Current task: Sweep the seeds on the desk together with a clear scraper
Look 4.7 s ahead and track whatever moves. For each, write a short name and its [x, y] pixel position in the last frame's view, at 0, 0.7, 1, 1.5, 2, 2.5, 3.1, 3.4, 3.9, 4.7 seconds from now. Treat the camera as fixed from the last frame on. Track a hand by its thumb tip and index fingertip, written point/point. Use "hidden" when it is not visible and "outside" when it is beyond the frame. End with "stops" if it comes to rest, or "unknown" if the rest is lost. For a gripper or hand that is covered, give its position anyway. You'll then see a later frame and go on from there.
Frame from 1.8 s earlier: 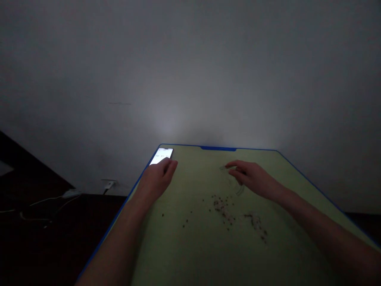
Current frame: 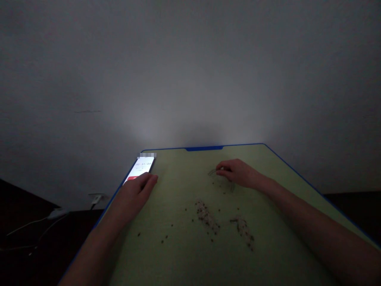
clear plastic scraper: [220, 179] [232, 191] [250, 204] [237, 202] [242, 178] [232, 171] [199, 179] [184, 183] [163, 213] [171, 207]
left hand: [158, 178]/[155, 187] [159, 179]/[157, 188] [160, 178]/[157, 189] [160, 180]/[156, 191] [160, 180]/[156, 191] [160, 179]/[155, 191] [157, 178]/[153, 190] [153, 176]/[151, 186] [144, 172]/[146, 181] [144, 172]/[147, 182]
right hand: [217, 173]/[215, 175] [228, 183]/[228, 188] [245, 198]/[245, 204] [232, 197]/[234, 201] [237, 171]/[239, 177] [231, 164]/[231, 168] [201, 170]/[203, 171] [183, 175]/[185, 173] [158, 207]/[160, 200] [167, 196]/[170, 192]

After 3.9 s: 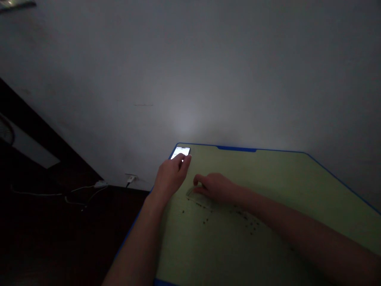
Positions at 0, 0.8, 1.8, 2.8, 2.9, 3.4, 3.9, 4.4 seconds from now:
clear plastic scraper: [198, 197] [206, 193] [215, 189] [202, 194] [202, 193] [212, 190] [205, 195] [199, 197]
right hand: [194, 191]/[195, 185] [204, 183]/[205, 180] [212, 180]/[212, 179] [201, 186]/[201, 184] [200, 185]/[200, 183] [209, 183]/[209, 182] [205, 187]/[205, 186] [199, 189]/[199, 189]

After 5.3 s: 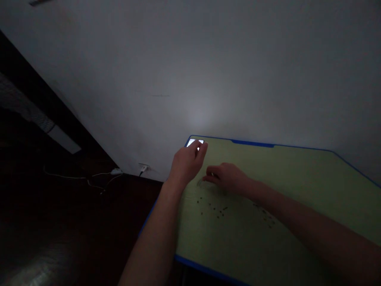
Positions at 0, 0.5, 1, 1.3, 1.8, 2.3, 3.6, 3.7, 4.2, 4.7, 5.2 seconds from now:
clear plastic scraper: [208, 185] [208, 210] [213, 243] [214, 255] [216, 255] [224, 194] [279, 214] [295, 195] [318, 179] [281, 189] [242, 192]
pile of small seeds: [266, 215] [266, 215] [266, 215] [266, 215] [266, 215] [266, 215] [266, 215] [266, 215] [266, 215] [266, 215] [258, 210]
left hand: [206, 144]/[204, 153] [207, 144]/[204, 152] [208, 145]/[205, 153] [208, 145]/[206, 153] [209, 145]/[206, 153] [209, 145]/[205, 155] [216, 153]/[210, 161] [216, 154]/[210, 163] [221, 159]/[214, 168] [219, 158]/[212, 168] [217, 158]/[210, 167]
right hand: [205, 178]/[211, 179] [199, 204]/[209, 200] [206, 228]/[215, 225] [205, 240]/[217, 237] [212, 238]/[225, 239] [219, 185]/[229, 189] [269, 201]/[280, 211] [292, 184]/[303, 196] [324, 171]/[320, 177] [288, 188]/[277, 185] [249, 191]/[239, 183]

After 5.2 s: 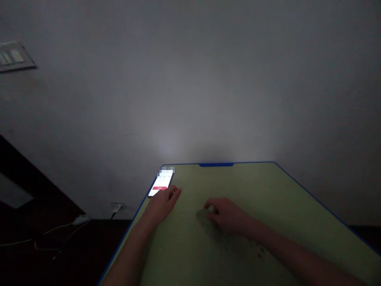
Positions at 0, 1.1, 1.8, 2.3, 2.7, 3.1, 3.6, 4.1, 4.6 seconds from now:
clear plastic scraper: [207, 220] [258, 222] [260, 202] [269, 205] [250, 187] [238, 198] [230, 189] [238, 185] [241, 188]
pile of small seeds: [220, 237] [256, 224] [258, 217] [263, 211] [261, 210] stops
right hand: [212, 217]/[205, 211] [264, 220]/[253, 214] [261, 199]/[255, 195] [271, 202]/[265, 198] [251, 184]/[249, 181] [242, 191]/[239, 188] [230, 183]/[225, 182] [239, 179]/[233, 179] [241, 181]/[238, 183]

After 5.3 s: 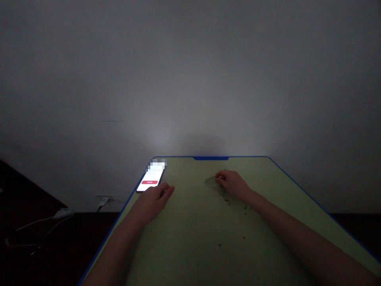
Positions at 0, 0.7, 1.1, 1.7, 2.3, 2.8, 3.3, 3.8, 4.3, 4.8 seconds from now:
clear plastic scraper: [215, 185] [206, 210] [246, 236] [238, 244] [239, 254] [233, 271] outside outside [247, 246] [226, 198]
right hand: [217, 179]/[215, 180] [205, 202]/[200, 201] [247, 223]/[239, 219] [246, 237]/[236, 234] [245, 248]/[237, 242] [241, 264]/[231, 258] [226, 282]/[216, 274] outside [254, 244]/[249, 239] [231, 195]/[227, 193]

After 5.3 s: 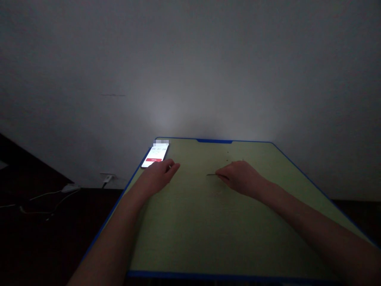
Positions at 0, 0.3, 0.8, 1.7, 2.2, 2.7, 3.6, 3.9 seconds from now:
clear plastic scraper: [217, 176] [216, 199] [203, 201] [251, 220] [247, 193] [251, 222] [260, 223] [264, 215]
right hand: [223, 175]/[224, 181] [230, 198]/[225, 205] [209, 197]/[207, 201] [267, 221]/[253, 223] [261, 196]/[249, 193] [272, 227]/[252, 223] [279, 228]/[262, 225] [281, 223]/[266, 214]

